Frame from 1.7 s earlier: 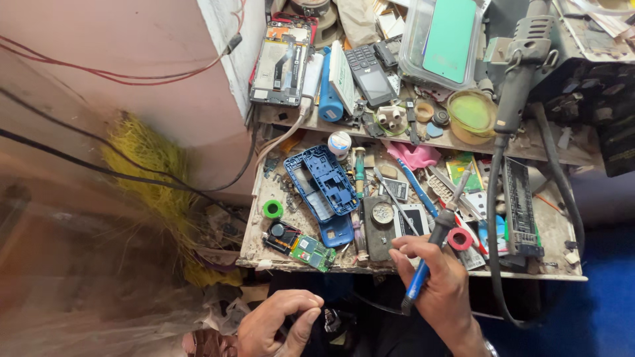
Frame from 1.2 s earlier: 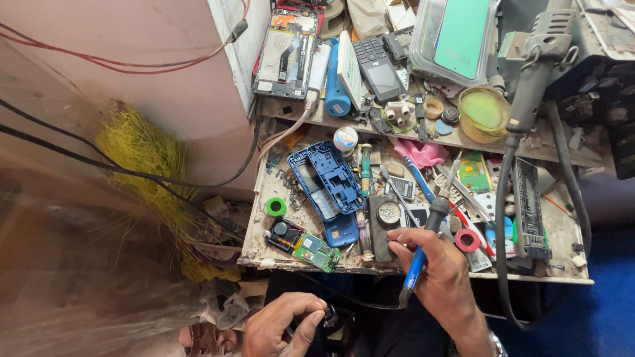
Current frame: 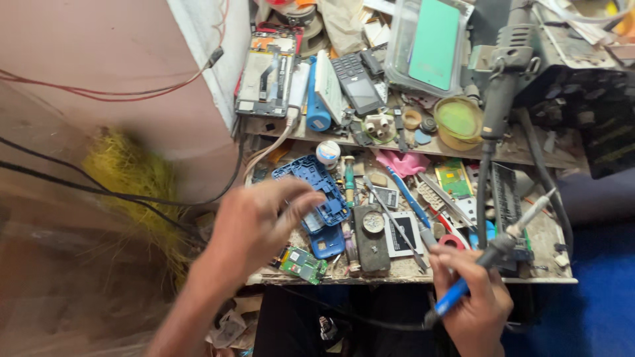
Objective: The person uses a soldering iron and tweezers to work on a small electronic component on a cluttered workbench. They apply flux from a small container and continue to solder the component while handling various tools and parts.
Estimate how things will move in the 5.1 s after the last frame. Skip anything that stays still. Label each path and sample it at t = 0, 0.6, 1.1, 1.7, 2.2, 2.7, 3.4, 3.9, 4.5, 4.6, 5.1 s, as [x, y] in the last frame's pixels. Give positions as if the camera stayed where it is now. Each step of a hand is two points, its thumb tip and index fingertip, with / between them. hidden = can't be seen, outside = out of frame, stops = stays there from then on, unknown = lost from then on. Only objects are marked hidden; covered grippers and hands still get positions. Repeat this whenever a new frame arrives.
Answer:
blue-handled soldering iron: [480, 266] [499, 238] [491, 208] [549, 229] [473, 225] [438, 351] [461, 346] [432, 340] [424, 318] [429, 317] [436, 316]
small white flux jar: [328, 157] [344, 156] [346, 154] [360, 216] [331, 324] [385, 356] [403, 346] [377, 336] [370, 317] [374, 315] [384, 314]
white jar lid with blue label: [328, 151] [339, 150] [347, 149] [369, 216] [339, 322] outside [396, 353] [367, 339] [231, 266] [234, 260] [243, 261]
silver tweezers: [447, 202] [447, 202] [447, 194] [468, 207] [422, 207] stops
left hand: [320, 202]/[308, 192] [351, 168]/[329, 145] [352, 166]/[333, 148] [367, 234]/[358, 192] [343, 341]/[333, 289] outside/[380, 328] outside/[392, 328] outside/[361, 317] [247, 277]/[228, 243] [246, 271]/[228, 241] [265, 284]/[237, 245]
right hand: [431, 258]/[446, 255] [456, 239]/[466, 230] [467, 220]/[467, 203] [479, 233]/[512, 200] [437, 239]/[446, 220] outside/[401, 348] [388, 352]/[426, 341] [371, 344]/[404, 339] [365, 329]/[397, 317] [369, 328]/[401, 315] [376, 330]/[410, 311]

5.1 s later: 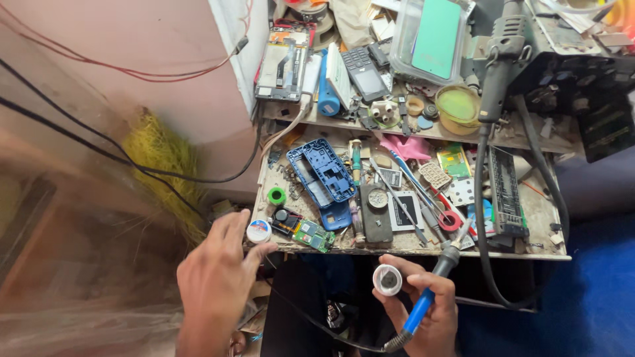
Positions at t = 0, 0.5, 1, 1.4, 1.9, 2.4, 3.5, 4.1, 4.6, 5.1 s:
blue-handled soldering iron: [436, 280] [435, 286] [459, 182] [545, 205] [465, 290] [446, 294] [467, 275] [432, 300] [433, 295] [470, 283]
small white flux jar: [388, 280] [367, 294] [356, 293] [353, 283] [359, 276] [360, 282] [359, 286] [362, 291] [362, 297] [357, 289]
silver tweezers: [420, 189] [420, 189] [423, 183] [485, 215] [432, 306] [415, 309] [439, 289] [405, 319] [410, 321] [440, 299]
left hand: [280, 248]/[255, 213] [374, 309]/[364, 271] [360, 306]/[358, 271] [360, 298]/[351, 262] [365, 292]/[359, 253] [360, 296]/[360, 258] [360, 300]/[360, 262] [359, 304]/[365, 267] [363, 305]/[367, 274] [359, 302]/[359, 265]
right hand: [380, 294]/[411, 276] [383, 304]/[418, 290] [430, 204]/[446, 195] [470, 221]/[504, 194] [418, 303]/[431, 294] [393, 304]/[404, 295] [424, 291]/[436, 281] [388, 335]/[395, 307] [386, 326]/[393, 307] [425, 299]/[439, 288]

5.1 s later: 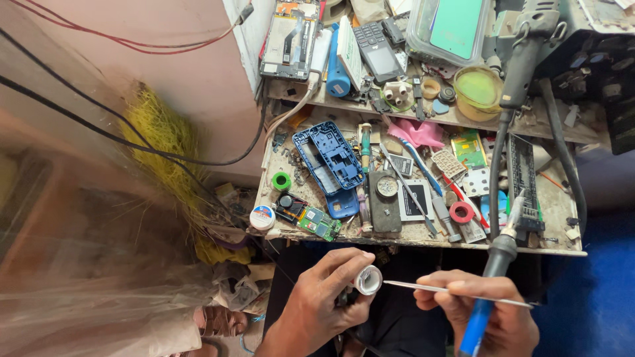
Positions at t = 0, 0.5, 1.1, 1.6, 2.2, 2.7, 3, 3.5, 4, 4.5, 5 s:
blue-handled soldering iron: [491, 278] [474, 273] [481, 291] [459, 303] [502, 284] [506, 256] [489, 253] [466, 243] [464, 241] [463, 239] [467, 236]
small white flux jar: [367, 280] [365, 265] [369, 248] [383, 270] [373, 272] [369, 266] [365, 253] [377, 237] [388, 250] [390, 257] [389, 258]
silver tweezers: [456, 293] [439, 267] [423, 273] [426, 309] [461, 301] [475, 267] [453, 253] [430, 240] stops
left hand: [369, 293]/[371, 255] [365, 283]/[367, 245] [372, 266]/[373, 228] [373, 282]/[386, 247] [367, 291]/[377, 252] [366, 285]/[372, 246] [365, 271]/[369, 235] [379, 255]/[379, 223] [386, 270]/[386, 236] [386, 273]/[383, 247] [383, 275]/[382, 248]
right hand: [441, 293]/[457, 281] [424, 266]/[439, 263] [419, 285]/[439, 276] [418, 324]/[422, 306] [449, 308]/[466, 295] [467, 272]/[486, 261] [439, 256]/[462, 251] [419, 244]/[443, 240] stops

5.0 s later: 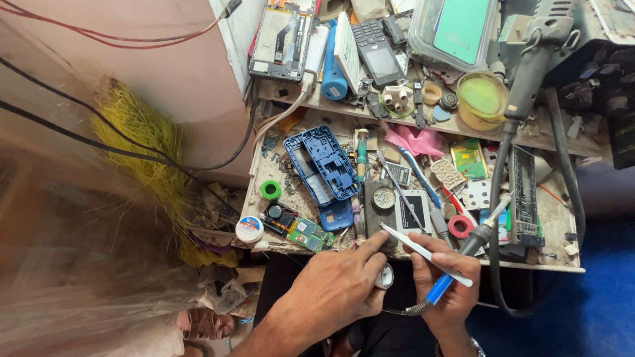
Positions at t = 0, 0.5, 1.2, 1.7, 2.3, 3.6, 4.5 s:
blue-handled soldering iron: [463, 254] [464, 252] [465, 250] [477, 256] [565, 270] [599, 298] [571, 286]
small white flux jar: [383, 276] [373, 271] [368, 265] [365, 262] [348, 237] [271, 153] [266, 161]
silver tweezers: [427, 254] [427, 253] [429, 253] [441, 254] [519, 272] [544, 270] [524, 261]
left hand: [376, 293]/[375, 266] [366, 288]/[363, 262] [362, 280]/[355, 261] [360, 278]/[355, 256] [357, 263]/[351, 221] [277, 166]/[263, 147] [279, 178]/[253, 174]
right hand: [415, 259]/[440, 254] [416, 258]/[441, 251] [418, 258]/[442, 251] [431, 258]/[458, 252] [497, 275]/[531, 262] [576, 291]/[560, 263] [535, 250]/[510, 240]

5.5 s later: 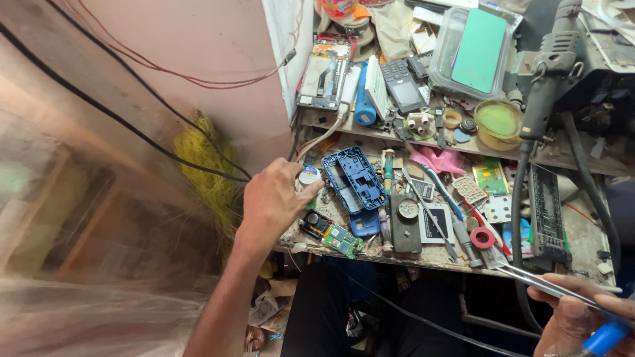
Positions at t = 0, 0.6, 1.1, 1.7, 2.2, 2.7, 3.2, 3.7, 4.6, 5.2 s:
blue-handled soldering iron: [623, 322] [597, 293] [484, 236] [461, 223] [503, 239] [459, 332] [451, 342] [461, 325] [472, 319] [532, 317]
silver tweezers: [563, 292] [542, 280] [456, 209] [442, 195] [436, 224] stops
small spool of thin wire: hidden hidden [326, 289] [331, 300] [338, 302] [352, 300] [342, 300] [354, 313] [363, 337] [364, 326]
left hand: [319, 185]/[300, 173] [329, 188]/[298, 162] [353, 279]/[347, 266] [356, 289]/[355, 281] [338, 272]/[354, 269] [333, 270]/[362, 270] [318, 271]/[349, 266] [382, 318]/[378, 283] [399, 338]/[398, 335] [394, 311]/[392, 306]
right hand: [598, 302]/[582, 272] [527, 284]/[560, 285] [467, 242]/[463, 233] [458, 229]/[448, 221] [479, 247]/[472, 235] outside/[425, 337] [379, 354]/[415, 346] [402, 337]/[431, 339] [419, 345]/[449, 340] outside/[543, 303]

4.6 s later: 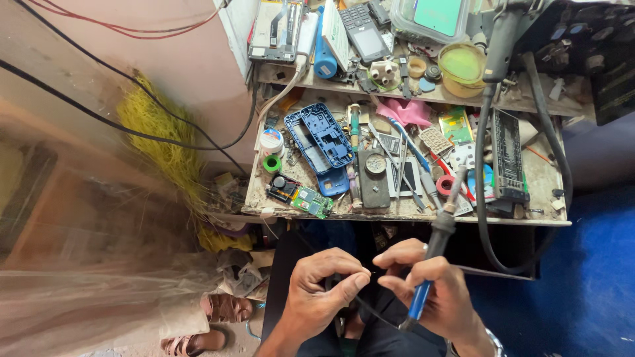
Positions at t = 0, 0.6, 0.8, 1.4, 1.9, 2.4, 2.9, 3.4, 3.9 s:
blue-handled soldering iron: [433, 254] [489, 247] [502, 253] [462, 244] [424, 232] [427, 230] [455, 250] [452, 241] [451, 243]
left hand: [365, 280]/[364, 277] [360, 256]/[358, 251] [359, 226]/[354, 219] [374, 209]/[372, 197] [390, 242]/[390, 224] [384, 237]/[380, 228] [367, 198]/[362, 191] stops
right hand: [384, 284]/[412, 275] [483, 283]/[500, 233] [528, 286]/[520, 240] [470, 256]/[459, 230] [406, 257]/[419, 229] [409, 249]/[423, 227] [453, 249]/[455, 228] [446, 234]/[444, 229] [446, 235]/[444, 232]

